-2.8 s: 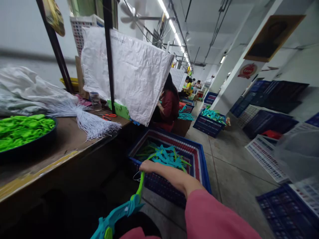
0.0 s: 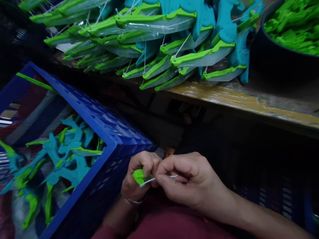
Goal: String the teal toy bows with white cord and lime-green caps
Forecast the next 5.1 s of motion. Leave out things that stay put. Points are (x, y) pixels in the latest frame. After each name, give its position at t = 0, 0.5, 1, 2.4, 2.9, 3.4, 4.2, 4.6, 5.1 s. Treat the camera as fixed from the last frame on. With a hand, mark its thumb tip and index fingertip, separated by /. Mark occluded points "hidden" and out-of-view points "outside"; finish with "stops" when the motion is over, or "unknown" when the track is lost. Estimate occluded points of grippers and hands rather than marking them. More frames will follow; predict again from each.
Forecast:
teal and lime-green toy bow: hidden (140, 174) (141, 173) hidden hidden hidden (181, 195) (189, 188) (205, 187)
white cord: (152, 179) (149, 174) (148, 171) (144, 177) (144, 179) (141, 173) (230, 169) (233, 166) (238, 164)
right hand: (161, 180)/(157, 190) (161, 171)/(158, 182) (159, 172)/(163, 188) (149, 186)/(150, 187) (148, 173)/(155, 186) (147, 168)/(149, 176) (159, 153)/(155, 148) (162, 140)/(161, 147) (172, 128)/(171, 135)

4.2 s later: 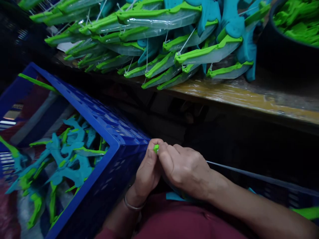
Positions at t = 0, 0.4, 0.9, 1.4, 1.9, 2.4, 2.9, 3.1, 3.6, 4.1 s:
teal and lime-green toy bow: (187, 198) (194, 190) (212, 189) (257, 204) (260, 212) (248, 201) (259, 198) (259, 197) (261, 202) (260, 212)
white cord: (239, 171) (242, 168) (248, 166) (256, 175) (257, 182) (251, 173) (258, 173) (258, 170) (260, 176) (259, 183)
left hand: (150, 147)/(163, 146) (157, 141)/(163, 139) (166, 142)/(166, 148) (169, 148)/(172, 153) (168, 152)/(169, 158) (166, 147)/(166, 150) (172, 148)/(174, 156) (173, 147)/(173, 156) (173, 152)/(174, 156) (172, 157)/(173, 164)
right hand: (163, 154)/(159, 148) (165, 140)/(164, 147) (176, 128)/(175, 135) (169, 147)/(168, 147) (166, 156)/(176, 159) (173, 155)/(167, 157) (180, 149)/(171, 149) (178, 146)/(179, 153) (180, 152)/(177, 154) (184, 152)/(182, 160)

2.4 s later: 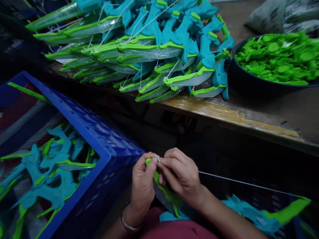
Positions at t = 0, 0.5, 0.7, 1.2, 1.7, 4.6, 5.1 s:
teal and lime-green toy bow: (227, 206) (234, 201) (235, 200) (236, 205) (235, 214) hidden hidden
white cord: (227, 179) (231, 178) (232, 176) (234, 181) (232, 187) hidden hidden
left hand: (157, 157)/(157, 160) (162, 158)/(164, 166) (163, 157)/(163, 166) (163, 162)/(164, 166) (161, 166)/(163, 174) unknown
right hand: (163, 165)/(158, 167) (168, 159)/(161, 159) (168, 156)/(168, 163) (169, 161)/(166, 164) (172, 162)/(170, 170) unknown

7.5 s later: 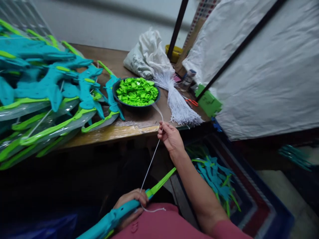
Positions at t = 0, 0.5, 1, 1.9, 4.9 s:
teal and lime-green toy bow: hidden hidden (85, 214) (47, 229) (48, 236)
white cord: (152, 159) (159, 157) (181, 147) (149, 148) outside
right hand: (161, 122)/(160, 123) (176, 112)/(177, 113) (206, 112)/(207, 111) (153, 147)/(151, 150) outside

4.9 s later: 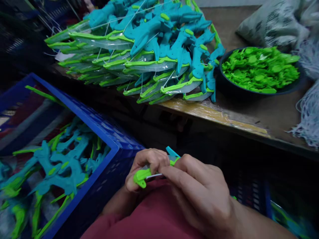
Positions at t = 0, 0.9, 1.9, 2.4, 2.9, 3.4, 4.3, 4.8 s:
teal and lime-green toy bow: (172, 159) (178, 158) (221, 179) (198, 181) (188, 177) (199, 180) (187, 178) (188, 179)
white cord: (155, 175) (149, 185) (229, 167) (184, 148) (229, 165) (231, 170) (227, 167) (231, 170)
left hand: (127, 188)/(151, 174) (143, 181)/(158, 173) (162, 149)/(166, 143) (163, 146)/(167, 138) (165, 144)/(166, 147) (169, 147)/(170, 151) (167, 142)/(168, 149) (171, 146)/(171, 150)
right hand: (172, 174)/(160, 179) (163, 182)/(154, 182) (166, 148)/(167, 154) (193, 135)/(187, 138) (172, 149)/(169, 149) (169, 146)/(175, 149) (175, 146)/(174, 149) (177, 148)/(178, 151)

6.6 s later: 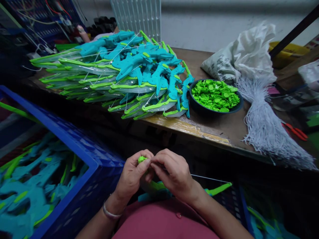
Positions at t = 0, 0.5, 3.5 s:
left hand: (150, 158)/(152, 165) (153, 158)/(152, 163) outside
right hand: (154, 163)/(151, 164) (164, 165)/(165, 167) unknown

